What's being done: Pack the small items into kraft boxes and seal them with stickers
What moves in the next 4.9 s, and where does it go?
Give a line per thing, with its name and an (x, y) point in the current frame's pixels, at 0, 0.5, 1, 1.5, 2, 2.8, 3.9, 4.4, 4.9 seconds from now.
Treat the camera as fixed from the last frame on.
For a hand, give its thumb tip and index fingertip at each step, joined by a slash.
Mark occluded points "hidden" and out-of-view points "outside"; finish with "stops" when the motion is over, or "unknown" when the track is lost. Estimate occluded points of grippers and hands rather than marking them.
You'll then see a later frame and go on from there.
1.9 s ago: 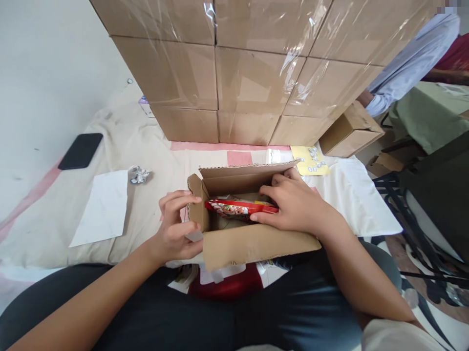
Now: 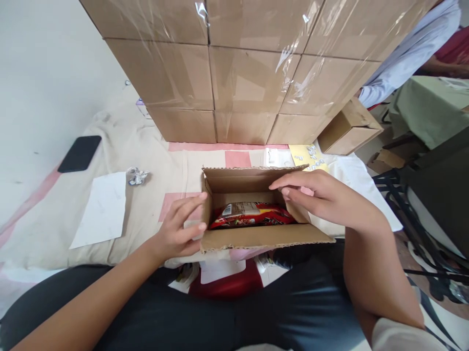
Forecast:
kraft cardboard box with tattered flap edges: (255, 210) (271, 205) (250, 200) (232, 192) stops
right hand: (284, 190)/(270, 191) (303, 176)/(296, 179) (284, 164)/(283, 165) (277, 165)/(280, 165) (283, 164)/(276, 155) (283, 162)/(273, 152) (277, 161)/(278, 156) stops

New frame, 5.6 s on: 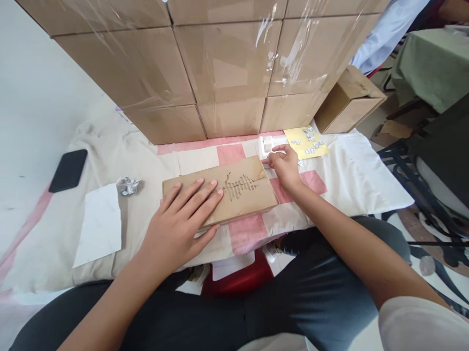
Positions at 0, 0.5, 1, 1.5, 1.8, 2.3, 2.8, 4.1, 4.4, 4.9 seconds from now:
right hand: (270, 157)/(275, 151) (272, 160)/(279, 153) (269, 158)/(273, 165) (268, 162)/(268, 164) stops

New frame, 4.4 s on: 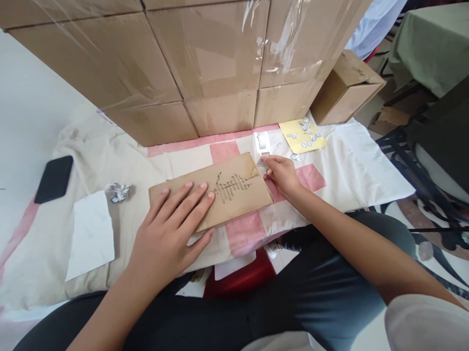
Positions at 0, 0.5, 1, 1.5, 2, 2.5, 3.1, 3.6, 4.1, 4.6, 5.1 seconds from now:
strip of clear tape: hidden hidden hidden hidden hidden hidden hidden hidden (263, 162) (272, 182) (229, 276)
right hand: (262, 159)/(263, 161) (261, 158)/(264, 163) (263, 158)/(262, 160) (263, 158)/(264, 162) (262, 159)/(264, 162) (263, 159)/(263, 162) (263, 159)/(263, 162) (263, 160)/(262, 164) (261, 160)/(260, 165) (272, 177)/(263, 179) (240, 271)/(234, 282)

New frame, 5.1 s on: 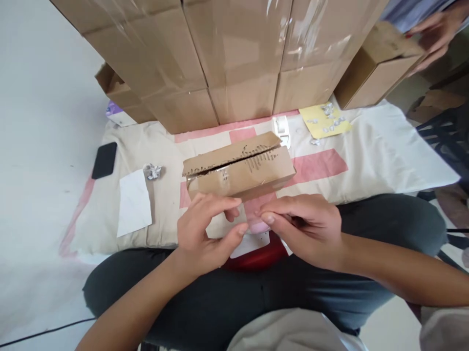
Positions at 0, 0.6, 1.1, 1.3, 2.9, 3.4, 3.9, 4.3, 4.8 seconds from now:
strip of clear tape: (254, 221) (249, 222) (249, 219) (246, 218) hidden (240, 215) (242, 220) (248, 207) (238, 211)
left hand: (245, 223)/(242, 205) (251, 221)/(251, 212) (243, 215)/(245, 220) (240, 214)/(242, 217) unknown
right hand: (264, 217)/(258, 224) (256, 226)/(243, 226) (253, 222)/(242, 218) (253, 223)/(238, 214) (276, 189)/(265, 168) (252, 225)/(249, 230) (247, 235)/(245, 227) (261, 204)/(241, 230) (256, 208)/(242, 222)

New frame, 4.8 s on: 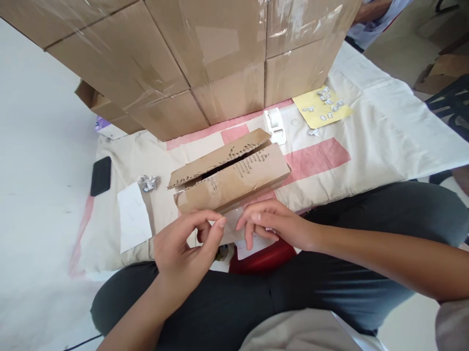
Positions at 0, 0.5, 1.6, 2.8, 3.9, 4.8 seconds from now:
kraft cardboard box with tattered flap edges: (231, 175) (231, 175) (222, 186) (222, 190) (225, 187) (227, 187)
strip of clear tape: (231, 222) (210, 206) (184, 183) (193, 192) (211, 195) (218, 192)
left hand: (217, 219)/(219, 222) (196, 206)/(196, 205) (216, 195)/(208, 181) (213, 194)/(206, 167) (207, 193)/(215, 177) (209, 193)/(217, 177)
right hand: (249, 217)/(237, 232) (242, 227)/(245, 239) (196, 178)/(218, 196) (194, 186)/(211, 190) (214, 191)/(233, 202) (228, 198)/(249, 208)

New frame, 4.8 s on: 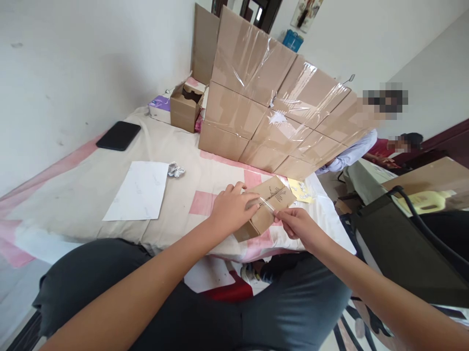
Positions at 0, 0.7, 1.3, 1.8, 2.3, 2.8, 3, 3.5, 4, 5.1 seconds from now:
kraft cardboard box with tattered flap edges: (262, 206) (262, 207) (263, 206) (263, 206) (265, 214) (262, 214) (262, 213) (278, 210) (263, 192) (263, 192)
strip of clear tape: (267, 206) (267, 208) (263, 211) (261, 214) (258, 217) (252, 212) (251, 213) (270, 215) (251, 189) (251, 189)
small white sticker: hidden hidden hidden hidden (294, 204) (299, 203) (306, 201) (311, 205) (292, 219) (268, 233)
left hand: (257, 204)/(259, 197) (255, 203)/(258, 196) (255, 203)/(257, 197) (253, 202)/(257, 195) (247, 198)/(246, 188) (241, 195)/(241, 190) (240, 191)/(240, 188) (254, 233)/(272, 207) (254, 219)/(268, 215) (257, 239)/(264, 239)
right hand: (272, 212)/(277, 224) (285, 213)/(281, 218) (274, 219)/(267, 210) (298, 220)/(292, 214) (296, 197)/(293, 194) (298, 204)/(296, 203) (304, 201)/(302, 200) (310, 206)/(305, 204) (295, 222)/(290, 227) (274, 237)/(277, 244)

